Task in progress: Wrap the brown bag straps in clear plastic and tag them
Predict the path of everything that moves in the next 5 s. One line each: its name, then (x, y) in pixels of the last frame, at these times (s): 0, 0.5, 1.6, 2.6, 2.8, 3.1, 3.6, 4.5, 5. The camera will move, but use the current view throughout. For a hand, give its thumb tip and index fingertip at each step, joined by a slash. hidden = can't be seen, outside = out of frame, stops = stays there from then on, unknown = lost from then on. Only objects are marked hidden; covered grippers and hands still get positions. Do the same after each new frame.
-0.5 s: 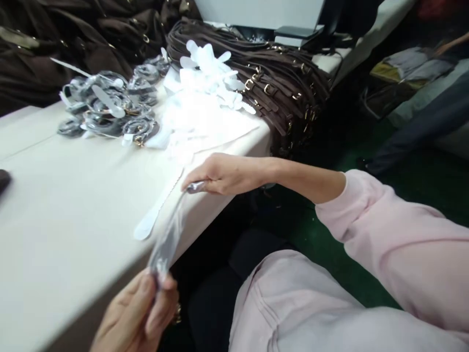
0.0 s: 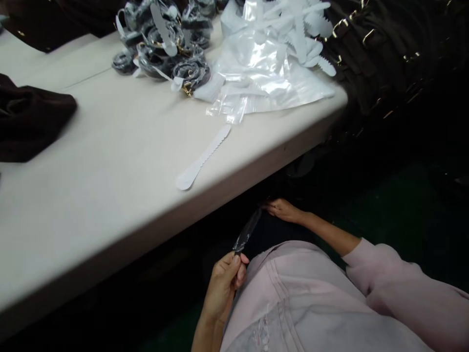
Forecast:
brown strap in clear plastic sleeve: (249, 228) (242, 242) (241, 240) (244, 249) (246, 249) (231, 243) (216, 233) (236, 241) (236, 238)
left hand: (239, 254)/(247, 262) (238, 252)/(246, 261) (201, 244)/(201, 246) (235, 261)/(243, 261) (239, 268)/(252, 263) (228, 268)/(232, 257) (210, 228)/(210, 218) (232, 243)/(233, 222) (238, 255)/(242, 233)
right hand: (263, 205)/(257, 206) (249, 238)/(238, 232) (253, 237)/(251, 241) (253, 242)/(249, 247) (255, 242)/(249, 248) (240, 245)/(237, 245) (227, 243)/(222, 246) (245, 254)/(242, 268) (246, 239)/(245, 252)

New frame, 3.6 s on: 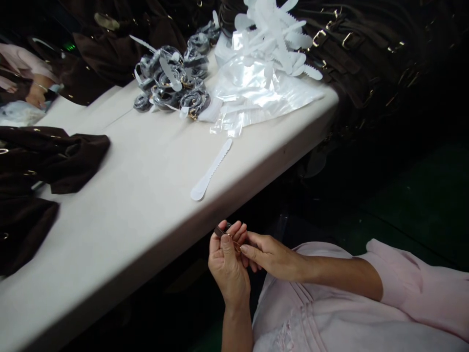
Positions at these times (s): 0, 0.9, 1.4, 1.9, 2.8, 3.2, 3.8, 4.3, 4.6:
brown strap in clear plastic sleeve: (231, 238) (249, 244) (250, 241) (266, 273) (218, 249) (228, 244) (256, 243) (261, 260) (236, 251)
left hand: (224, 233)/(224, 224) (247, 247)/(245, 227) (255, 259)/(256, 236) (269, 288)/(281, 274) (193, 272)/(197, 244) (229, 246)/(213, 225) (259, 260)/(263, 249) (261, 277)/(271, 255) (223, 268)/(238, 243)
right hand: (241, 246)/(238, 250) (258, 253)/(258, 268) (258, 240)/(259, 253) (266, 259)/(268, 259) (253, 253)/(248, 260) (251, 268)/(261, 276) (258, 254)/(259, 245) (254, 238)/(273, 255) (253, 233)/(240, 227)

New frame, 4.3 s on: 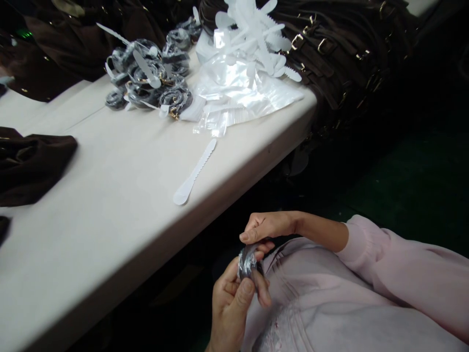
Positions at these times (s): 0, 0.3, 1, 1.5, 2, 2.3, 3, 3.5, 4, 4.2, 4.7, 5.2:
brown strap in clear plastic sleeve: (248, 262) (223, 255) (215, 248) (243, 254) (209, 266) (185, 250) (233, 245) (254, 256) (250, 268) (225, 271) (190, 253) (220, 235)
left hand: (249, 280)/(259, 256) (209, 275)/(225, 247) (220, 251)/(208, 230) (252, 268)/(254, 263) (187, 297)/(208, 252) (166, 270)/(179, 241) (241, 259)/(242, 243) (264, 266)/(268, 262) (243, 293)/(256, 257) (201, 296)/(227, 256) (166, 283)/(189, 245) (228, 248)/(225, 225)
right hand: (241, 240)/(261, 256) (240, 235)/(227, 229) (243, 264)/(247, 265) (244, 253)/(245, 244) (239, 242)/(227, 234) (236, 252)/(226, 245) (250, 258)/(250, 247) (254, 260)/(257, 254) (246, 237)/(261, 244) (246, 239)/(236, 239) (238, 255)/(232, 258) (241, 250)/(236, 255)

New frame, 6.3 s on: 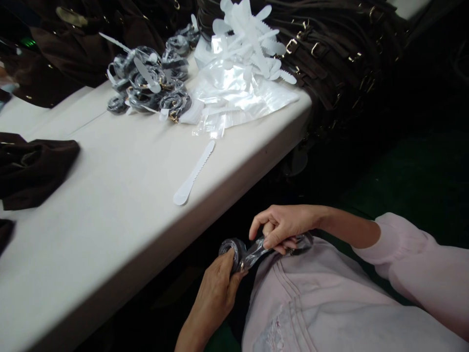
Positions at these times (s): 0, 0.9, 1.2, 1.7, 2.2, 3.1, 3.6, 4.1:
brown strap in clear plastic sleeve: (237, 255) (242, 268) (226, 250) (217, 239) (232, 245) (261, 272) (257, 273) (257, 259)
left hand: (243, 270)/(242, 250) (220, 277)/(254, 275) (216, 268)/(227, 238) (229, 242)/(223, 231) (244, 260)/(234, 240) (271, 282)/(268, 280) (264, 276)/(263, 289) (264, 268)/(264, 265)
right hand: (264, 248)/(256, 245) (253, 238)/(261, 256) (248, 230)/(237, 231) (239, 256)/(242, 269) (248, 245)/(253, 263) (270, 278)/(255, 277) (268, 291)/(258, 284) (271, 265)/(261, 267)

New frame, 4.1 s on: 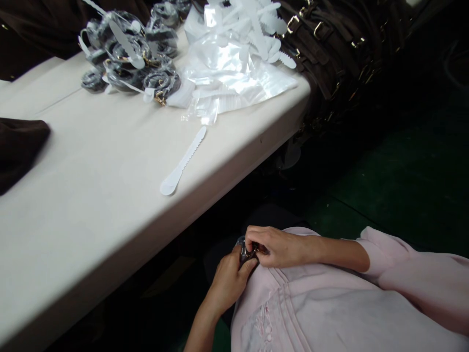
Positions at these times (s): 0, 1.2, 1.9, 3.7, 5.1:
brown strap in clear plastic sleeve: (247, 249) (253, 265) (251, 265) hidden (229, 248)
left hand: (254, 258)/(254, 255) (258, 279)/(256, 263) (251, 282)/(248, 261) unknown
right hand: (261, 254)/(251, 257) (264, 272)/(256, 263) (266, 278)/(258, 267) (191, 163)/(188, 158) (241, 245)/(248, 252)

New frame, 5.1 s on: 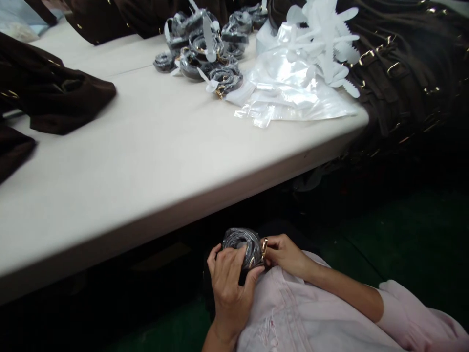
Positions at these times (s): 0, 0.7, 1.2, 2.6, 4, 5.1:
brown strap in clear plastic sleeve: (243, 249) (254, 255) (249, 247) (261, 255) (259, 236) (262, 242)
white serrated plastic tag: hidden (284, 268) (274, 258) (288, 265) (274, 252) (279, 259)
left hand: (256, 265)/(249, 251) (268, 271)/(260, 256) (256, 258)/(240, 239) (275, 268)/(262, 238) (260, 250)/(260, 240) (267, 251)/(260, 237)
right hand: (255, 251)/(258, 260) (256, 250)/(256, 253) (258, 243)/(256, 250) (273, 253)/(265, 259) (269, 240)/(263, 250) (266, 245)/(278, 262)

